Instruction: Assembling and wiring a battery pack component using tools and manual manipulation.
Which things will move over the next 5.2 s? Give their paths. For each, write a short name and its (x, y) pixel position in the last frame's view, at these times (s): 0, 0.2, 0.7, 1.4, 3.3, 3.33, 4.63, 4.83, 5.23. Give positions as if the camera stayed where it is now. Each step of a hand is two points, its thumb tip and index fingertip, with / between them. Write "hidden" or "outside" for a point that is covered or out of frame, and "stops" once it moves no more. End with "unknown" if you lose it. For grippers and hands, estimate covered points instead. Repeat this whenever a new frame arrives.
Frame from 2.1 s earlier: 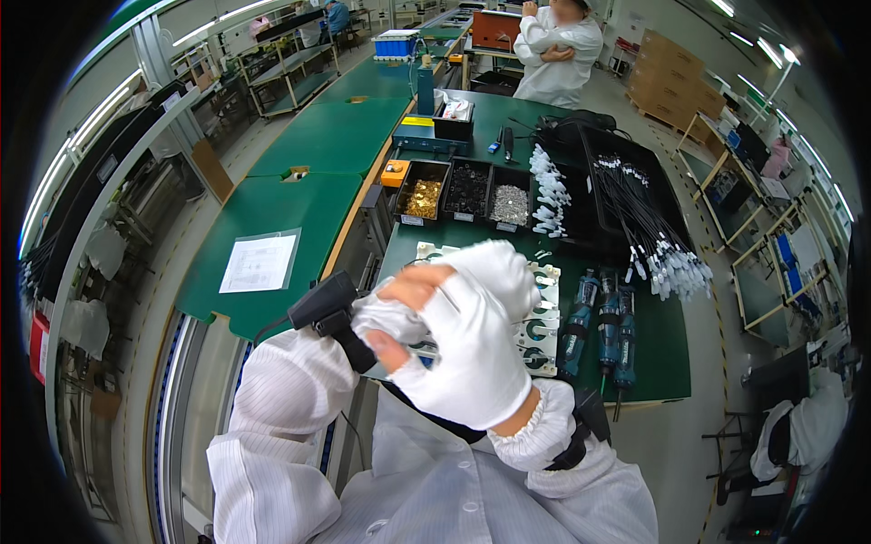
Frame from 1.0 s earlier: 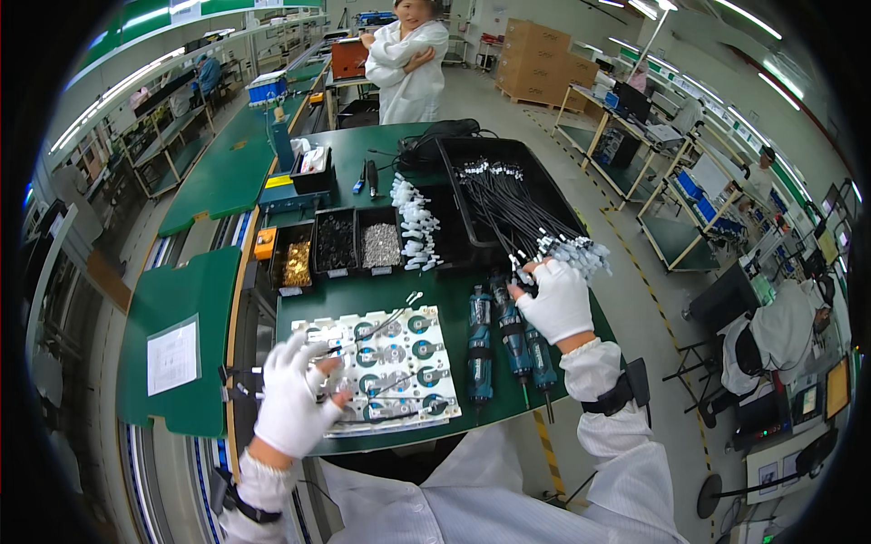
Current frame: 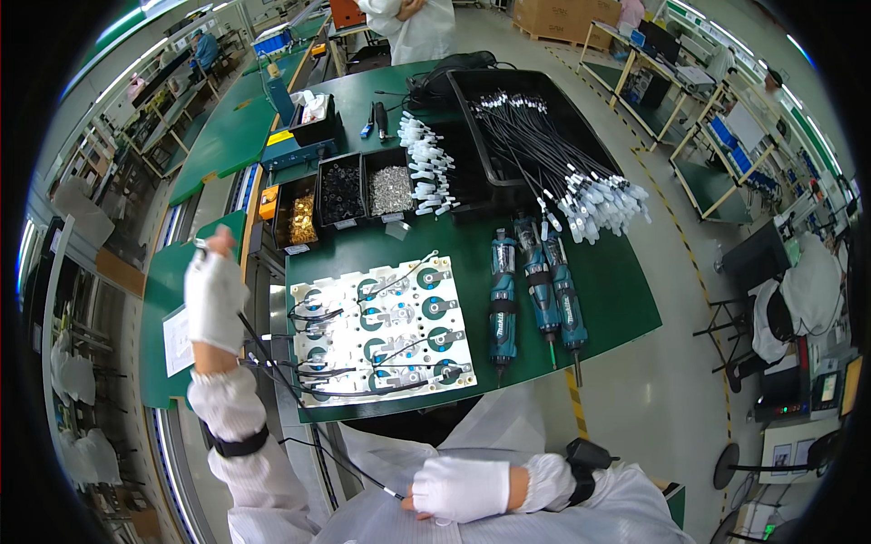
long black cable with ring terminals: (302, 408) (350, 452) (316, 386) (318, 387) (314, 390) (314, 391) (315, 378) (319, 381) (341, 368)
left hand: (229, 237)/(242, 249) (387, 351)/(379, 334) (424, 357)/(426, 344) (420, 366)/(434, 349) (427, 342)/(427, 337) (427, 342)/(426, 337) (413, 343)/(422, 329) (428, 339)/(431, 337) (435, 346)/(434, 342)
right hand: (428, 517)/(408, 503) (474, 407)/(470, 378) (459, 349)/(457, 336) (463, 346)/(457, 341) (461, 348)/(454, 344) (461, 349)/(453, 345) (460, 327)/(456, 317) (470, 334)/(466, 330) (466, 339)/(477, 338)

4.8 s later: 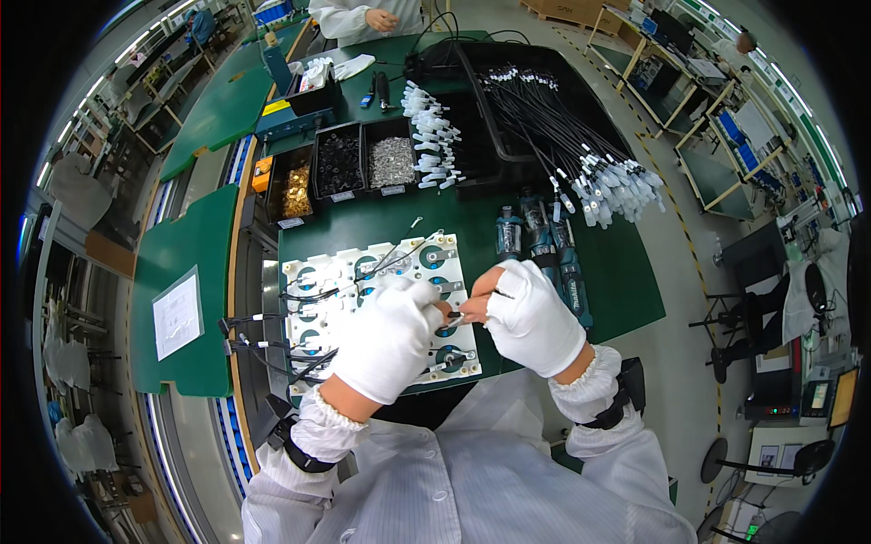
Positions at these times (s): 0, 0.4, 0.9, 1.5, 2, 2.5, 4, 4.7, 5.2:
teal electric screwdriver: (509, 238) (509, 238) (509, 238) (509, 238) (509, 238) (509, 238) (613, 263) (638, 309) (629, 328)
long black cable with ring terminals: (316, 364) (339, 350) (349, 330) (352, 330) (360, 331) (377, 323) (344, 332) (335, 330) (336, 329)
left hand: (433, 321)/(436, 319) (440, 328)/(439, 324) (245, 308)/(243, 321) (299, 367)/(291, 368) (296, 364)/(288, 364) (333, 357)/(336, 327) (456, 329)/(452, 329) (453, 355)/(453, 351) (455, 357)/(458, 353)
right hand: (478, 317)/(475, 313) (474, 323)/(485, 322) (480, 327)/(481, 316) (477, 324)/(478, 318) (474, 327)/(480, 318) (524, 290)/(537, 277) (497, 337)/(488, 277) (530, 393)/(499, 324) (539, 412)/(501, 332)

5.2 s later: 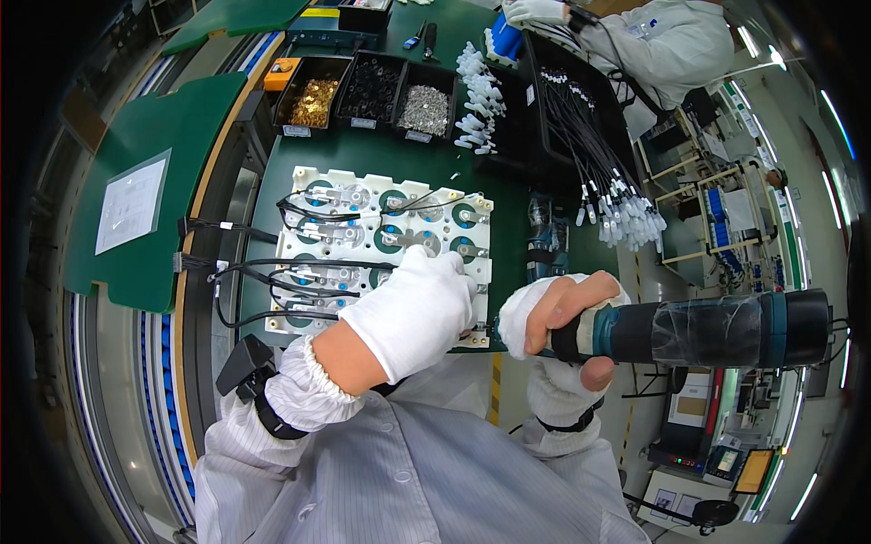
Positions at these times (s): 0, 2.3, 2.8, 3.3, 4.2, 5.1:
teal electric screwdriver: (687, 330) (515, 216) stops
long black cable with ring terminals: (327, 262) (424, 276) stops
long black cable with ring terminals: (340, 218) (340, 218) (340, 218) (340, 218) (433, 228) (404, 208)
right hand: (601, 391)/(559, 310) (471, 256)/(477, 253) (475, 259)/(480, 258) (473, 253)/(468, 254) (459, 253)/(477, 256) (496, 244)/(494, 237)

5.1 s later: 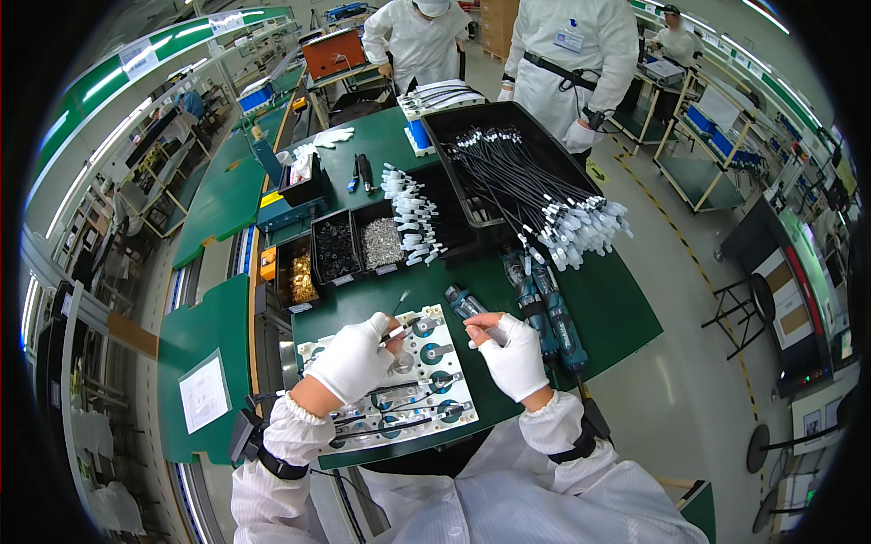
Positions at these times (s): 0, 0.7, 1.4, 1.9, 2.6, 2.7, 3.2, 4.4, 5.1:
long black cable with ring terminals: (391, 336) (395, 343) (378, 313) (380, 329) (392, 331) (387, 334) (341, 289) (429, 340) (422, 348)
left hand: (397, 343)/(391, 335) (423, 346)/(412, 339) (390, 337)/(375, 326) (398, 341)/(387, 342) (416, 337)/(387, 340) (410, 341)/(384, 343) (359, 295)/(363, 296) (429, 353)/(427, 349) (421, 356)/(423, 350)
right hand: (470, 329)/(468, 324) (448, 341)/(444, 333) (455, 327)/(455, 320) (457, 317)/(458, 311) (443, 339)/(440, 326) (438, 341)/(435, 326) (450, 359)/(443, 350) (445, 336)/(445, 324) (455, 344)/(447, 341)

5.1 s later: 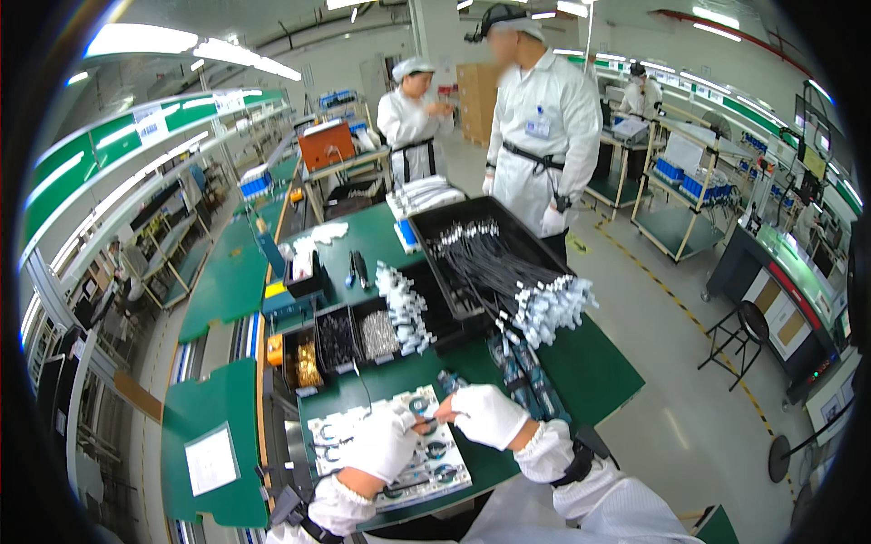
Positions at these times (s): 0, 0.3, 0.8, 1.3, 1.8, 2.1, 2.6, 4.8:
long black cable with ring terminals: (421, 420) (426, 408) (427, 421) (421, 406) (391, 441) (360, 436) (355, 456) (365, 447)
left hand: (420, 427)/(422, 422) (424, 422)/(427, 422) (423, 429)/(422, 424) (422, 419)/(416, 414) (377, 451)/(373, 444) (328, 446)/(325, 446) (318, 462)/(316, 467) (78, 390)/(82, 393)
right hand: (450, 415)/(443, 412) (467, 406)/(448, 409) (449, 420)/(449, 419) (446, 417)/(444, 409) (443, 422)/(455, 420) (466, 415)/(458, 412) (468, 420)/(462, 413) (441, 403)/(442, 398)

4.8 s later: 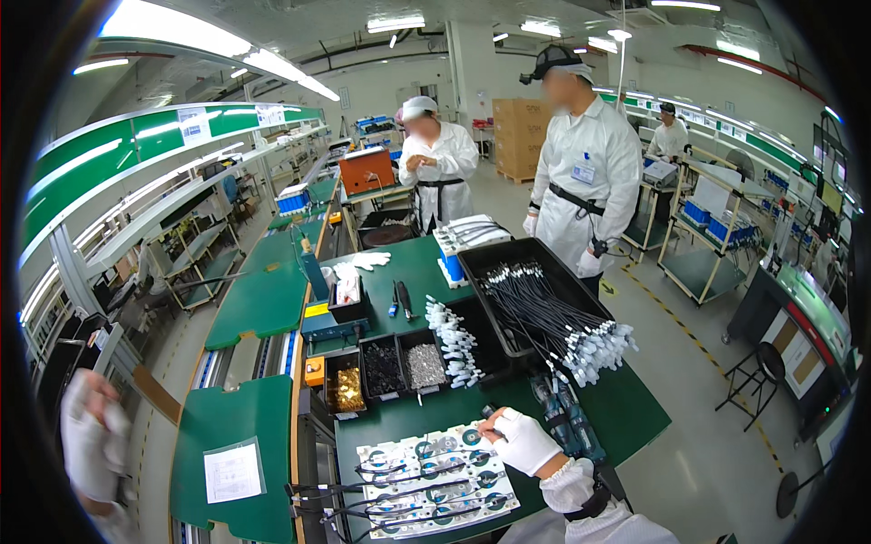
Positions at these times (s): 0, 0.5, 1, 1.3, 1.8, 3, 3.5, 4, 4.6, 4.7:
short black cable with ring terminals: (385, 471) (385, 471) (385, 471) (412, 416) (436, 416) (448, 419) (456, 416) (468, 423) (380, 458) (379, 457)
left hand: (106, 393)/(107, 396) (371, 489)/(375, 470) (490, 486)/(488, 480) (421, 420)/(406, 416) (444, 418)/(438, 414) (458, 427)/(458, 421) (455, 424)/(457, 419) (456, 436)/(458, 431) (456, 437)/(463, 435) (471, 437)/(469, 433)
right hand: (485, 435)/(485, 430) (474, 432)/(485, 427) (475, 434)/(483, 425) (482, 432)/(484, 429) (483, 435)/(480, 431) (481, 422)/(477, 413) (489, 422)/(473, 416) (492, 425)/(482, 421) stops

